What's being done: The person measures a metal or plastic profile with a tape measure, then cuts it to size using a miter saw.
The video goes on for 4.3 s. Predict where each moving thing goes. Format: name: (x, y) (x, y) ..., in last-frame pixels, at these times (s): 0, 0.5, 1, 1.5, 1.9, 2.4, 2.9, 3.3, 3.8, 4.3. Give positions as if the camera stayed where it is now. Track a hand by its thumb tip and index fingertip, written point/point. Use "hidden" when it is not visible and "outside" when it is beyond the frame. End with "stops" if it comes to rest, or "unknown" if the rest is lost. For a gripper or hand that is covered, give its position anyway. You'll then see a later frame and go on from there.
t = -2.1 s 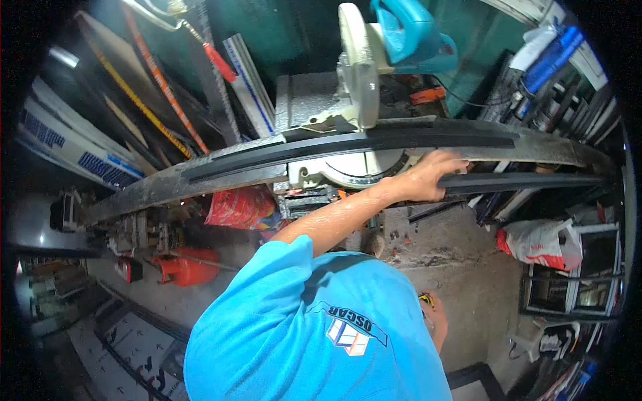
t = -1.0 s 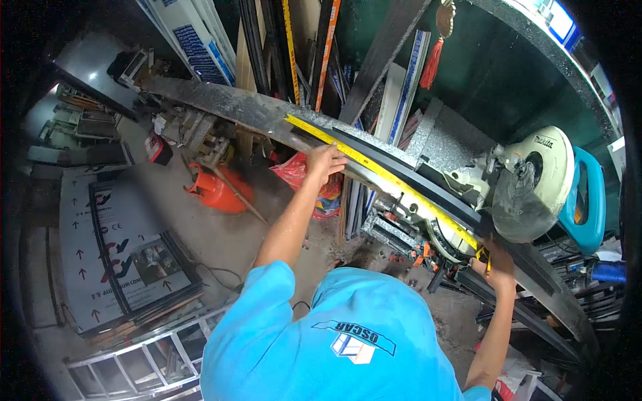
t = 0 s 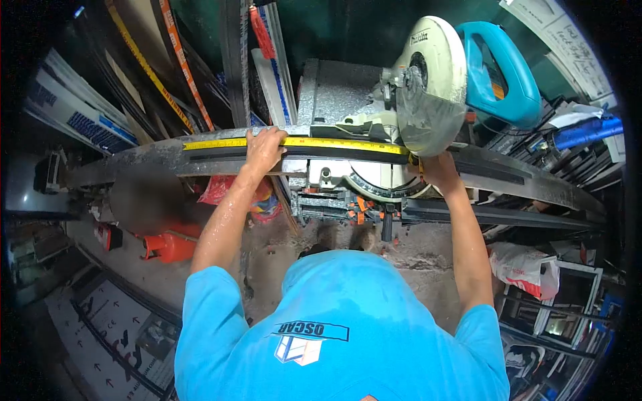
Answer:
yellow and black tape measure: (415, 160) (422, 160) (426, 153) (420, 154) (402, 172) (395, 192) (394, 173) (397, 164) (386, 164) (393, 156)
yellow pencil: (421, 168) hidden hidden hidden (416, 189) (418, 196) (425, 174) (417, 167) (395, 164) (404, 167)
black metal profile: (336, 153) (320, 155) (298, 153) (298, 153) (298, 153) (298, 153) (298, 153) (248, 166) (267, 164) (311, 156)
left hand: (283, 150)/(285, 138) (228, 158)/(230, 144) (362, 181)/(361, 145) (376, 165)/(368, 137) (390, 169)/(384, 160) (323, 180)/(317, 172) (138, 180)/(134, 184) (194, 154)/(199, 153) (202, 154)/(208, 157) (267, 159)/(261, 142)
right hand: (408, 169)/(415, 152) (422, 164)/(428, 153) (422, 152)/(424, 134) (422, 159)/(424, 144) (389, 180)/(403, 166) (393, 212)/(389, 178) (409, 184)/(399, 160) (406, 174)/(400, 151) (391, 174)/(383, 151) (392, 168)/(392, 140)

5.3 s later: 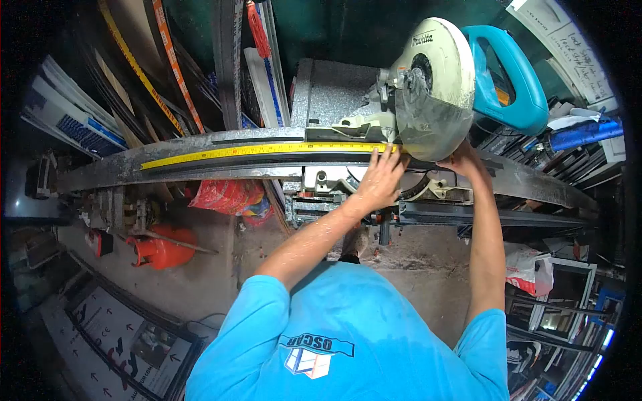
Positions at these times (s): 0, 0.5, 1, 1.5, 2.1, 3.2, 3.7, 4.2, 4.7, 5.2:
yellow pencil: hidden hidden hidden (380, 165) (367, 159) (366, 156) (366, 155) (367, 155) (366, 156) (372, 167)
left hand: (400, 192)/(407, 157) (406, 194)/(417, 165) (411, 195)/(415, 167) (411, 195)/(415, 173) (411, 195)/(413, 173) (410, 196)/(411, 175) (410, 196)/(412, 175) (410, 196)/(412, 174) (410, 196)/(411, 175) (408, 188)/(409, 164)
right hand: (439, 162)/(440, 135) (424, 158)/(428, 142) (445, 157)/(450, 141) (353, 149)/(348, 145) (345, 153)/(348, 153) (344, 150)/(348, 153) (344, 151)/(349, 152) (345, 151)/(349, 152) (345, 150)/(349, 152) (350, 165)/(351, 166)

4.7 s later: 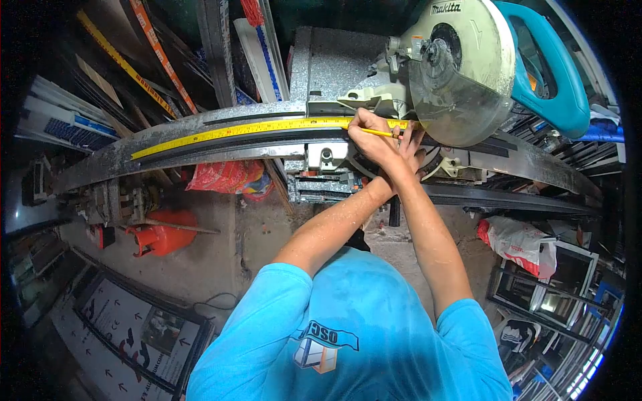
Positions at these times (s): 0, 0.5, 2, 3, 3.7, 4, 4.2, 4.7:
yellow and black tape measure: (406, 124) (405, 124) (360, 191) (335, 179) stops
yellow pencil: (376, 132) (383, 145) (376, 201) (354, 207) (559, 244) (548, 218) (541, 203) (523, 172)
black metal profile: (311, 134) (311, 134) (311, 134) (326, 128) (353, 124) (352, 125) (346, 124) (342, 123)
Makita miter saw head with teal handle: (478, 63) (478, 63) (478, 63) (478, 63) (478, 63) (477, 71) (480, 77) (464, 119)
left hand: (422, 175)/(423, 152) (420, 166)/(421, 140) (328, 226)/(329, 219) (305, 132)/(306, 117) (354, 131)/(352, 114) stops
right hand: (353, 126)/(358, 127) (359, 143)/(360, 143) (353, 202)/(375, 188) (339, 206)/(350, 182) (561, 199)/(549, 179) (547, 21)/(553, 29) (542, 39)/(549, 62) (510, 131)/(518, 126)

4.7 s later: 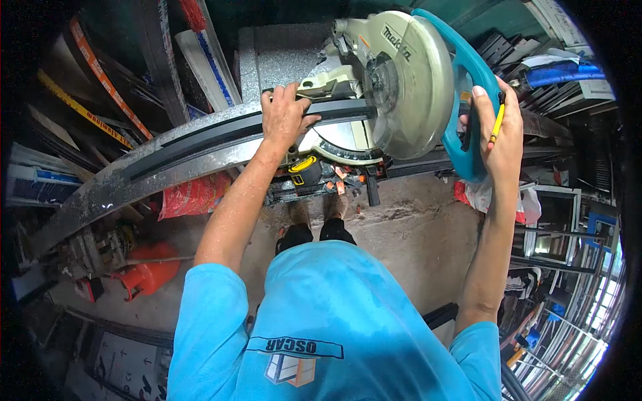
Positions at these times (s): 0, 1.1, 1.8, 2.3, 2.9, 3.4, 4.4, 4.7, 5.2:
yellow pencil: (497, 122) (496, 127) (528, 134) (532, 106) (516, 131) (516, 132) (485, 150) (478, 151) (468, 161)
black metal profile: (301, 113) (306, 113) (300, 113) (303, 114) (306, 114) (308, 115) (328, 114) (307, 117) (329, 117)
Makita miter saw head with teal handle: (423, 85) (424, 87) (426, 84) (426, 78) (424, 87) (422, 87) (412, 95) (408, 94) (406, 97)
left hand: (318, 119)/(308, 104) (319, 119)/(308, 104) (304, 120)/(299, 108) stops
right hand: (476, 85)/(482, 80) (477, 89)/(483, 82) (506, 80)/(474, 82) (505, 61)/(481, 90) (502, 86)/(475, 105) (504, 89)/(477, 105) (489, 120)/(462, 118) (474, 120)/(454, 117) (475, 131)/(452, 126)

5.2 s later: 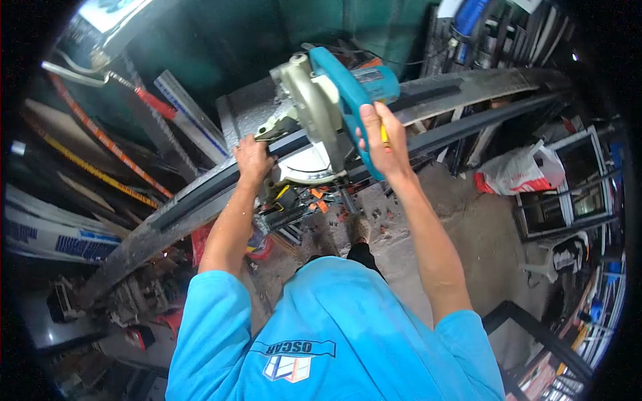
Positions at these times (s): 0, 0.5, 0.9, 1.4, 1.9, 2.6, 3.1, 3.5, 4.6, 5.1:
yellow pencil: (384, 135) (379, 137) (379, 141) (380, 144) (366, 43) (379, 41) outside (338, 69) (285, 205) (295, 208)
black metal profile: (278, 149) (283, 145) (283, 147) (239, 170) (220, 184) (147, 250) (141, 243) stops
short black profile with orange backing: hidden hidden hidden (389, 107) (389, 107) (389, 107) (389, 107) (389, 107) (259, 186) (241, 180)
Makita miter saw head with teal handle: (326, 108) (331, 104) (332, 106) (329, 108) (315, 77) (282, 81) (285, 63) (311, 49) stops
left hand: (274, 160)/(265, 148) (272, 159)/(264, 149) (271, 159)/(263, 149) (273, 158)/(265, 148) (257, 171)/(252, 157) (162, 245)/(164, 237) (150, 250)/(151, 243) (184, 225)/(183, 214) (190, 216)/(185, 207) (187, 212)/(181, 202)
right hand: (366, 105)/(360, 113) (368, 109)/(368, 122) (369, 114)/(370, 127) (368, 120)/(366, 127) (336, 35)/(351, 48) (339, 32)/(345, 53) outside/(337, 4) (396, 47)/(390, 45) (287, 206)/(276, 198) (290, 209)/(280, 194)

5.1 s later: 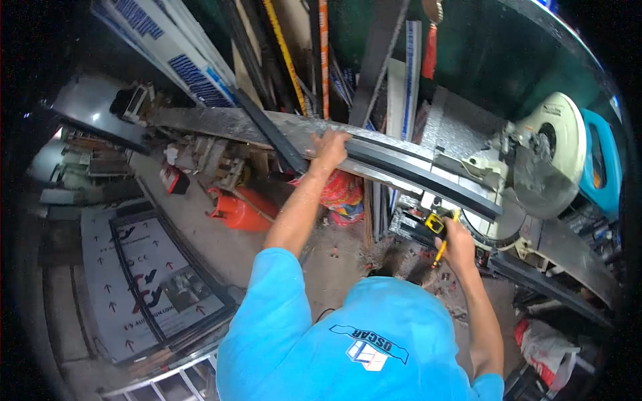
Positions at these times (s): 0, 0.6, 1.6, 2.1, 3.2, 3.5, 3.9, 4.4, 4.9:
yellow and black tape measure: (435, 224) (438, 245) (510, 219) (508, 219) (532, 258) (519, 283) (511, 290) (492, 302) (471, 319)
yellow pencil: (444, 244) (451, 252) (515, 232) (513, 233) (538, 269) (526, 291) (518, 298) (500, 306) (477, 314)
short black profile with orange backing: (416, 173) (415, 173) (414, 180) (413, 179) (419, 176) (417, 172) (419, 164) (177, 167) (308, 280)
left hand: (347, 149)/(350, 137) (429, 232)/(426, 222) (322, 129)/(316, 126) (321, 129)/(317, 126) (418, 172)/(424, 154) (409, 171)/(418, 162) (381, 146)/(394, 136) (166, 169)/(165, 164) (313, 268)/(314, 268)
right hand: (439, 240)/(446, 223) (430, 247)/(447, 235) (506, 227)/(517, 205) (505, 226)/(516, 204) (524, 263)/(540, 238) (511, 287)/(528, 264) (502, 295)/(519, 270) (485, 307)/(496, 284) (461, 323)/(471, 307)

